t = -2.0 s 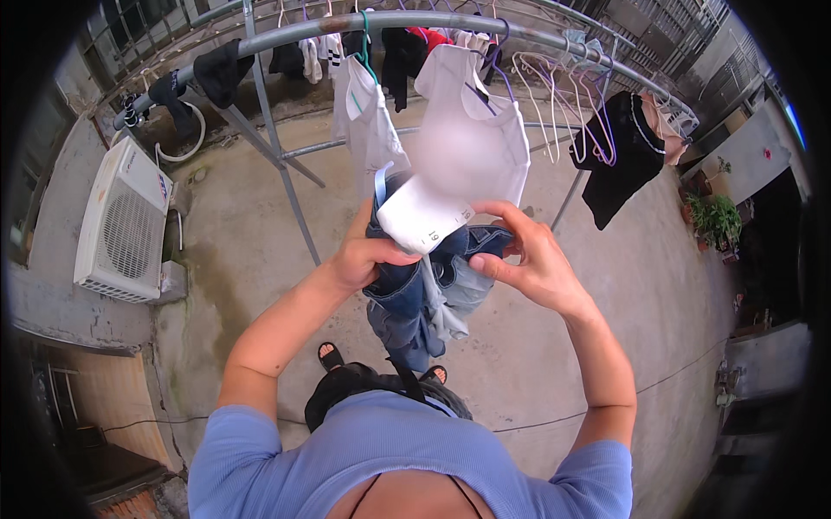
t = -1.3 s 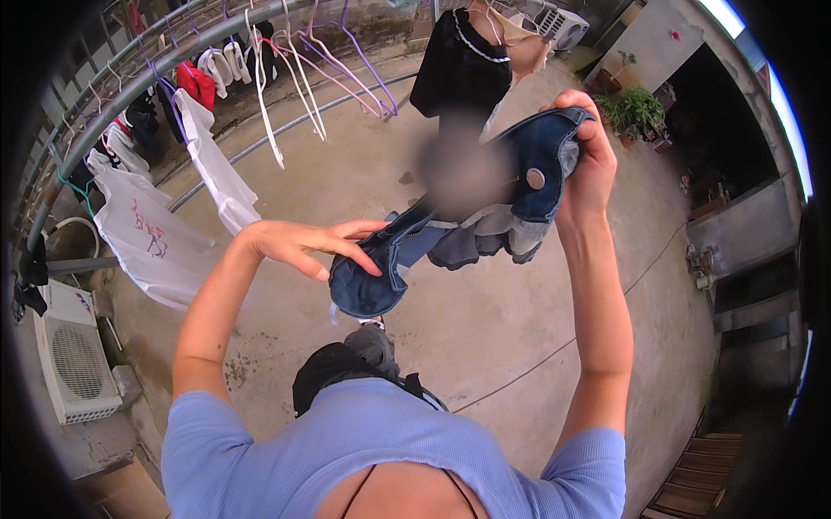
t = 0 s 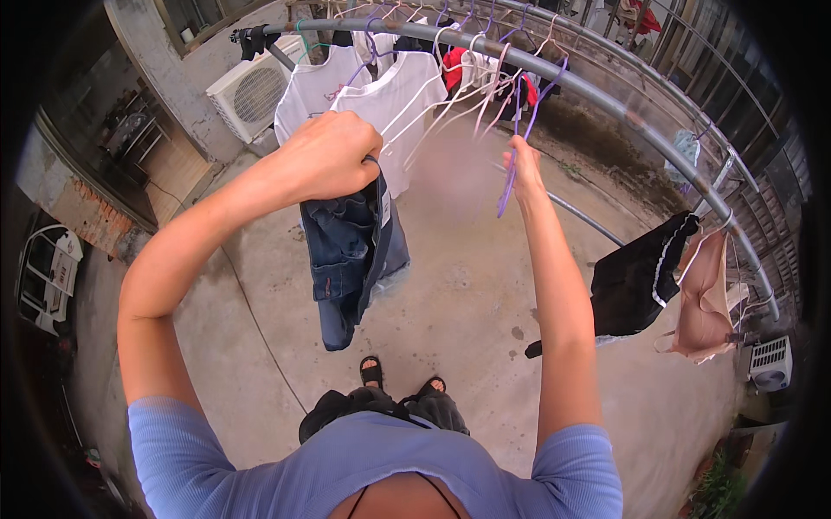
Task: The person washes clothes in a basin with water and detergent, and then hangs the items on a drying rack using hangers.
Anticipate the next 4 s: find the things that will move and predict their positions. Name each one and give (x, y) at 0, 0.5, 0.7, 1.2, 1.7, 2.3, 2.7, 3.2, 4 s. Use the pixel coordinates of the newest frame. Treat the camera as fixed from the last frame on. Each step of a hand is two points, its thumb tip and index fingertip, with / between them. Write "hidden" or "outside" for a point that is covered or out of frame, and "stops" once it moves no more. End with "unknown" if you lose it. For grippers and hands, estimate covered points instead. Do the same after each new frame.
blue denim shorts: (353, 247) (355, 238) (370, 227) (412, 203) (403, 217) (354, 247) (373, 218) (368, 221) (440, 246)
purple clothes hanger: (517, 140) (463, 331) (447, 306) (454, 292) (464, 320) (502, 283) (416, 199) (360, 149) (429, 147)
left hand: (359, 167)/(360, 160) (367, 128)/(366, 120) (380, 116)/(375, 109) (422, 68)/(428, 59) (370, 306)/(380, 267) (452, 138)/(401, 159) (357, 129)/(326, 110) (333, 115)/(324, 117) (371, 184)/(357, 159)
right hand: (508, 142)/(521, 147) (468, 403)/(454, 355) (442, 361)/(432, 335) (454, 226)/(454, 214) (506, 257)/(482, 260) (435, 320)/(443, 283) (529, 271)/(539, 269) (448, 309)/(468, 274) (515, 199)/(532, 176)

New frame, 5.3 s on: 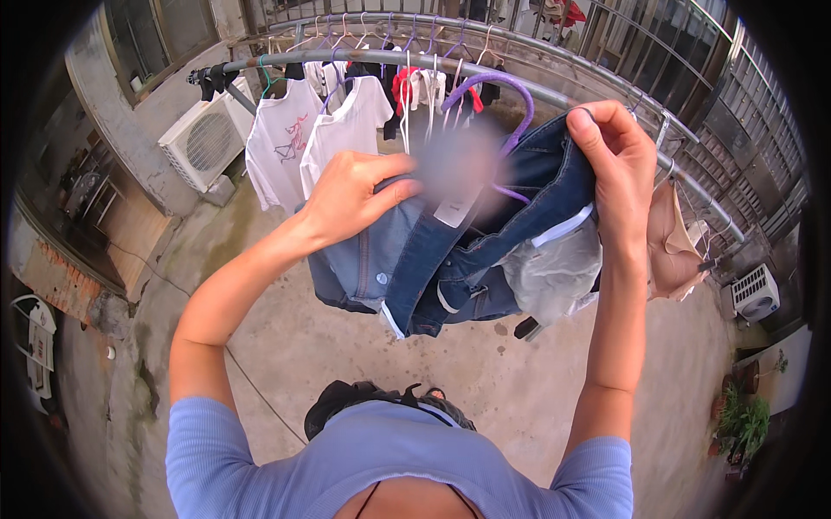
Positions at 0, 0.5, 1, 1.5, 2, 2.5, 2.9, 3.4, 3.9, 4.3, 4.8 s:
blue denim shorts: (454, 240) (500, 254) (561, 236) (531, 211) (522, 196) (522, 196) (497, 200) (472, 191) (472, 191) hidden hidden
purple clothes hanger: (493, 162) (546, 163) (582, 114) (557, 128) (549, 107) (549, 107) (516, 110) (527, 98) hidden hidden hidden
bunch of white and pink hangers: (426, 106) (426, 106) (426, 106) (426, 106) (418, 132) (378, 135) (381, 134) (440, 102) hidden hidden hidden
left hand: (408, 179)/(409, 170) (473, 164)/(475, 154) (518, 133)/(511, 129) (450, 153)/(411, 107) (421, 125)/(408, 105) (388, 106)/(392, 104) (385, 108)/(393, 104) (447, 186)/(444, 152) (528, 385)/(528, 382) (572, 404)/(572, 398) outside
right hand: (547, 130)/(552, 134) (596, 276)/(591, 264) (608, 179)/(589, 184) (560, 190)/(559, 197) (470, 155)/(492, 133) (475, 143)/(490, 127) (510, 180)/(518, 190) (489, 326)/(502, 315) outside outside outside

